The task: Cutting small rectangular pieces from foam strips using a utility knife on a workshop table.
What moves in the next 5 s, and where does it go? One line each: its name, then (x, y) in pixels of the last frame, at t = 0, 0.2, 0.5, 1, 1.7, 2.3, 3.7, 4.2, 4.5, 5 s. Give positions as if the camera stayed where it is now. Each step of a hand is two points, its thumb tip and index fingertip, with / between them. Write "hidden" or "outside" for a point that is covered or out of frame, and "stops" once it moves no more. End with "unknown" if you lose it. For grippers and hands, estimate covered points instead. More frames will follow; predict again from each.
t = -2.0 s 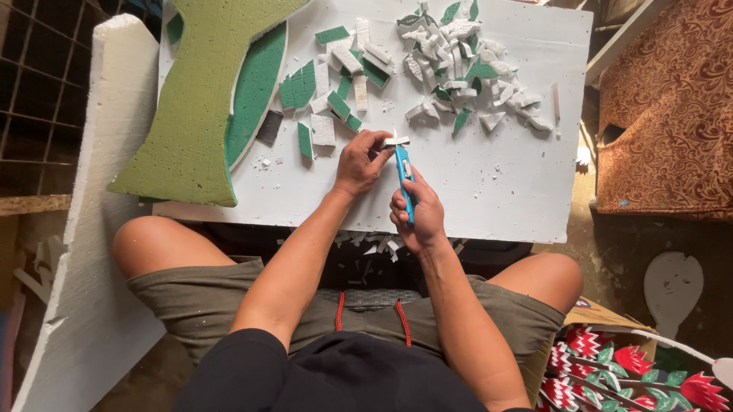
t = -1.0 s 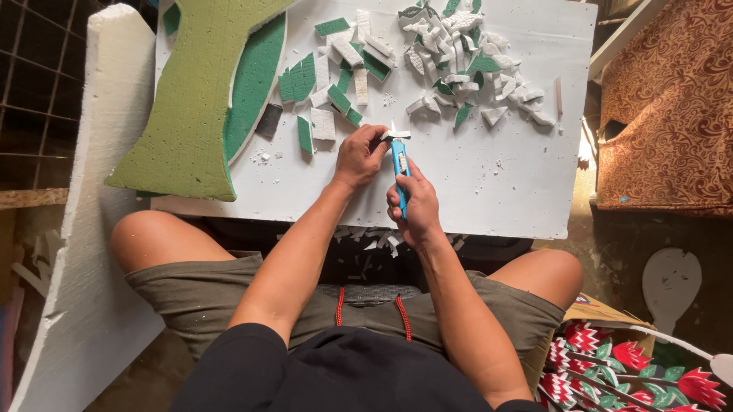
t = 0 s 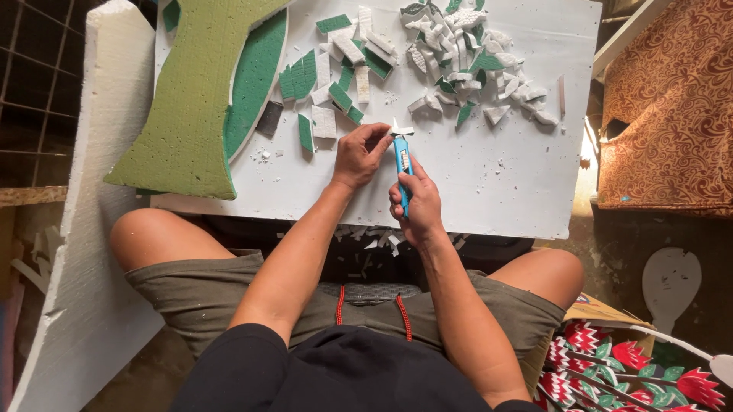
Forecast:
blue utility knife: (403, 167) (403, 169) (402, 171) (424, 187) (400, 170) (398, 164) (473, 153) (469, 149) stops
small green and white foam block: (340, 96) (340, 96) (340, 96) (340, 96) (340, 96) (340, 96) (340, 96) (340, 96) (339, 99) (426, 109)
left hand: (391, 136)/(389, 128) (390, 136)/(389, 129) (391, 137)/(391, 132) (388, 130)/(387, 126) (388, 131)/(388, 126) (389, 134)/(389, 129) (384, 130)/(383, 118) (425, 100)/(416, 69) (352, 105)/(334, 80) (439, 120)/(426, 97)
right hand: (403, 174)/(406, 154) (402, 177)/(405, 156) (402, 177)/(405, 156) (417, 203)/(431, 171) (397, 194)/(403, 156) (397, 191)/(403, 150) (453, 162)/(457, 166) (451, 163)/(451, 169) stops

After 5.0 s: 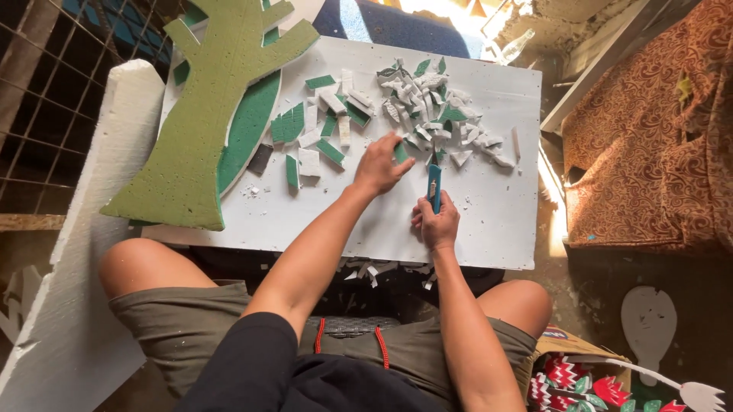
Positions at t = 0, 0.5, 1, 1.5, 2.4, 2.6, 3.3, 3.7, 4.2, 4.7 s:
blue utility knife: (434, 187) (435, 186) (422, 155) (393, 201) (386, 198) (385, 198) (384, 191) (382, 187) (382, 192) (381, 195)
small green and white foam block: (400, 151) (370, 133) (360, 151) (373, 170) stops
left hand: (411, 161)/(400, 141) (383, 143)/(375, 119) (369, 165)/(362, 134) (372, 174)/(369, 151) (373, 174)/(372, 157) (373, 175)/(372, 161) stops
right hand: (422, 198)/(420, 203) (424, 196)/(422, 201) (404, 164)/(405, 160) (391, 219)/(396, 193) (387, 219)/(390, 190) (387, 220)/(390, 191) (386, 212)/(389, 185) (386, 206)/(387, 183) (382, 213)/(384, 188) (380, 215)/(381, 188)

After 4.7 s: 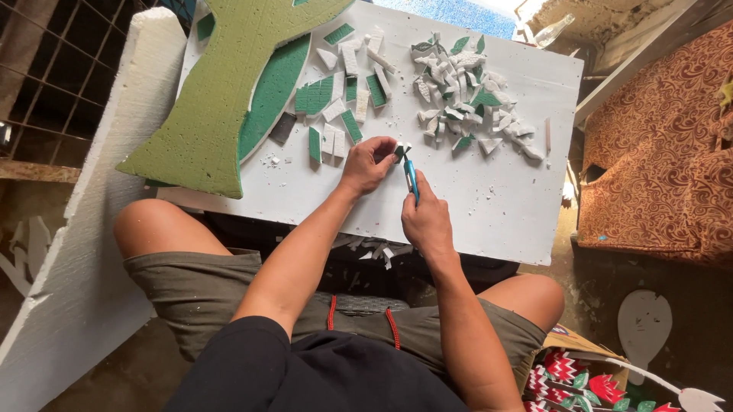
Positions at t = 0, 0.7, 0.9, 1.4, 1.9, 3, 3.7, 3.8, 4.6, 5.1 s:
blue utility knife: (411, 177) (410, 176) (410, 177) (409, 180) (406, 180) (410, 190) (406, 187) (417, 190) (423, 147) (419, 197)
right hand: (408, 198)/(411, 171) (407, 194)/(407, 169) (406, 196)/(407, 171) (405, 197)/(406, 173) (403, 196)/(406, 173) (411, 199)/(412, 185) (408, 192)/(408, 182) (416, 195)/(416, 185) (402, 158)/(415, 152) (404, 210)/(417, 201)

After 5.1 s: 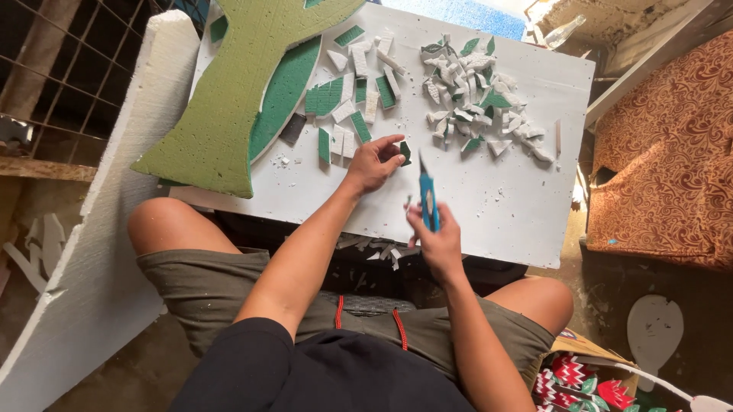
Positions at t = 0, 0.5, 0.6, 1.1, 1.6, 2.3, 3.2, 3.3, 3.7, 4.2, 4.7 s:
blue utility knife: (427, 198) (428, 189) (426, 187) (415, 183) (415, 178) (419, 177) (423, 177) (420, 177) (419, 190) (416, 184) (416, 182)
left hand: (402, 159)/(403, 138) (403, 155)/(405, 138) (403, 155)/(404, 139) (405, 156)/(404, 142) (404, 159)/(405, 146) (405, 154)/(403, 147) stops
right hand: (412, 211)/(425, 202) (427, 204)/(434, 182) (424, 204)/(433, 178) (411, 200)/(420, 170) (412, 196)/(420, 167) (417, 191)/(423, 168) (423, 186)/(427, 167) (422, 185)/(426, 168) (419, 192)/(422, 176) stops

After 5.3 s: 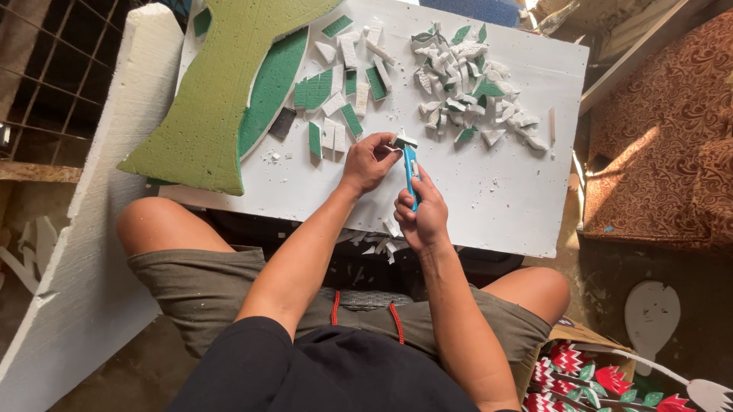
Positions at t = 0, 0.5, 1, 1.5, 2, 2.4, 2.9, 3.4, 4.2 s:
blue utility knife: (411, 173) (405, 173) (405, 174) (407, 170) (409, 187) (408, 170) (402, 169) (400, 163) (427, 138)
left hand: (401, 152)/(397, 142) (395, 142)/(395, 139) stops
right hand: (414, 179)/(416, 162) (408, 180)/(409, 165) (407, 181)/(408, 165) (410, 176)/(412, 160) (413, 192)/(416, 174) (408, 198)/(416, 163) (402, 197)/(408, 161) (402, 188)/(406, 154) (412, 153)/(419, 146)

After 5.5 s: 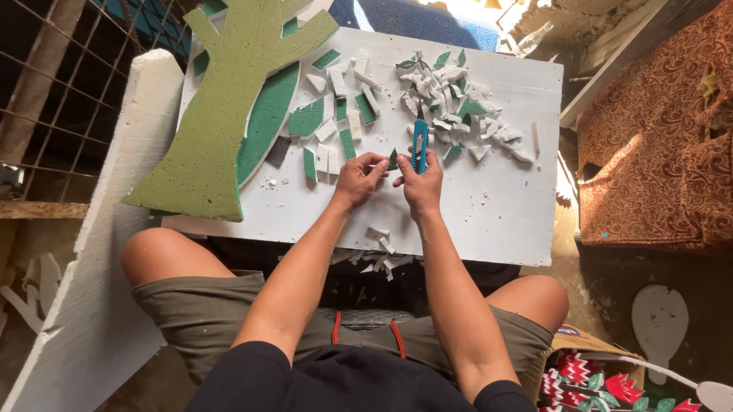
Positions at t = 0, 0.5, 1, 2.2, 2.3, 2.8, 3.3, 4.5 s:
blue utility knife: (419, 145) (415, 181) (405, 195) (396, 183) (397, 182) (400, 187) (428, 213) (421, 196)
left hand: (389, 163)/(390, 162) (389, 166)/(387, 156) (384, 160)/(385, 147) (384, 160)/(389, 154) (385, 161)/(389, 154) (385, 161)/(385, 150) (376, 160)/(382, 154) (382, 171)/(395, 164)
right hand: (400, 156)/(410, 150) (412, 194)/(419, 174) (404, 213)/(411, 186) (398, 205)/(402, 177) (399, 204)/(402, 177) (405, 209)/(404, 182) (424, 228)/(428, 207) (422, 210)/(425, 186)

